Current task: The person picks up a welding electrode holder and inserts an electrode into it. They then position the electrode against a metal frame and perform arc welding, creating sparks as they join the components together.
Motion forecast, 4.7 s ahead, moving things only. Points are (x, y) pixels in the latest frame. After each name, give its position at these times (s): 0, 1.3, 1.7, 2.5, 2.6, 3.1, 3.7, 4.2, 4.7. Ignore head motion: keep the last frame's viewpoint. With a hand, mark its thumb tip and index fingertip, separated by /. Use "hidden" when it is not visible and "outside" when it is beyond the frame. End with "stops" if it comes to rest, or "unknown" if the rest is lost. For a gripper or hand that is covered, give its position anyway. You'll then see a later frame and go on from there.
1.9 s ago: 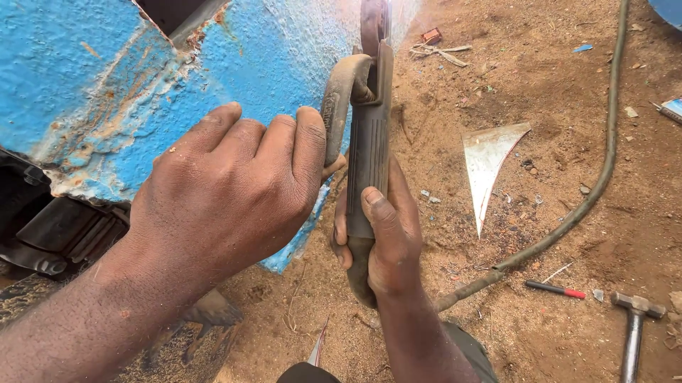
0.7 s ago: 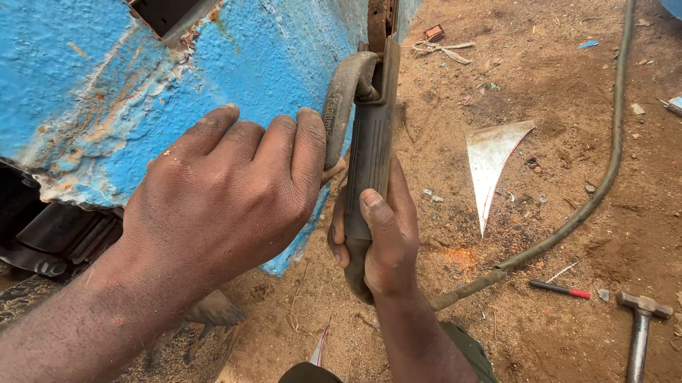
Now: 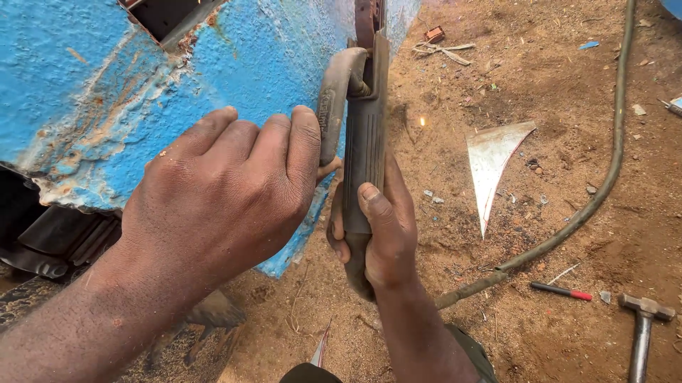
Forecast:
right hand: (368, 184)/(352, 147) (369, 182)/(352, 151) (370, 188)/(360, 146) (370, 185)/(352, 154) (369, 186)/(353, 153) (367, 186)/(359, 141) (367, 182)/(355, 141) (365, 180)/(350, 144) (365, 184)/(360, 136)

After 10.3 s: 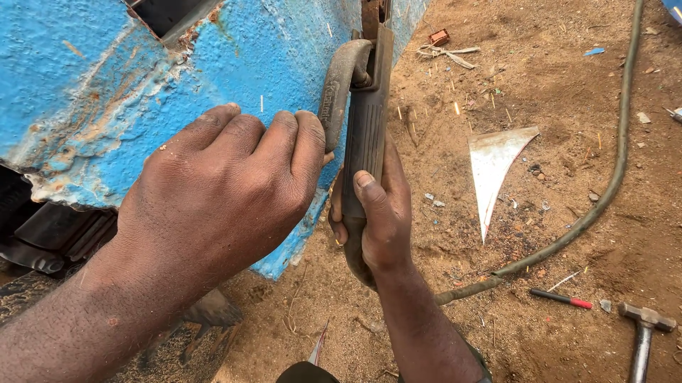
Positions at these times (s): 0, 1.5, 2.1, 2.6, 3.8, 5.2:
left hand: (301, 147)/(287, 119) (290, 148)/(287, 116) (292, 148)/(286, 122) (287, 148)/(290, 115) (291, 147)/(287, 117) (295, 144)/(284, 119)
right hand: (361, 172)/(353, 131) (359, 171)/(358, 124) (362, 166)/(357, 123) (360, 166)/(356, 120) (362, 166)/(359, 118) (363, 163)/(361, 114)

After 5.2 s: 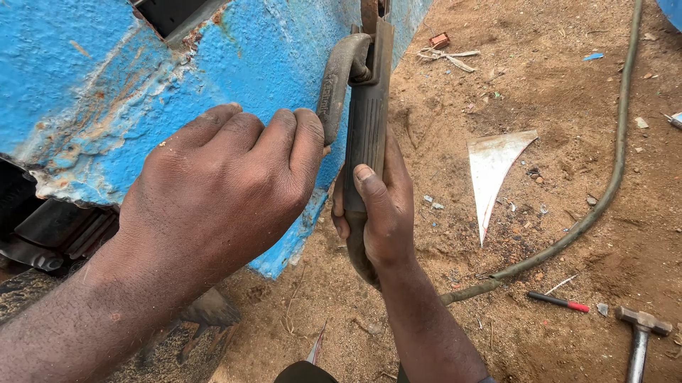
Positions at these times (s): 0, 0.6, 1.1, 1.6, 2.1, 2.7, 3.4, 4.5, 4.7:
left hand: (297, 144)/(286, 120) (288, 144)/(285, 120) (289, 143)/(287, 116) (286, 143)/(286, 118) (286, 140)/(281, 118) (290, 141)/(283, 121) (284, 140)/(286, 112) stops

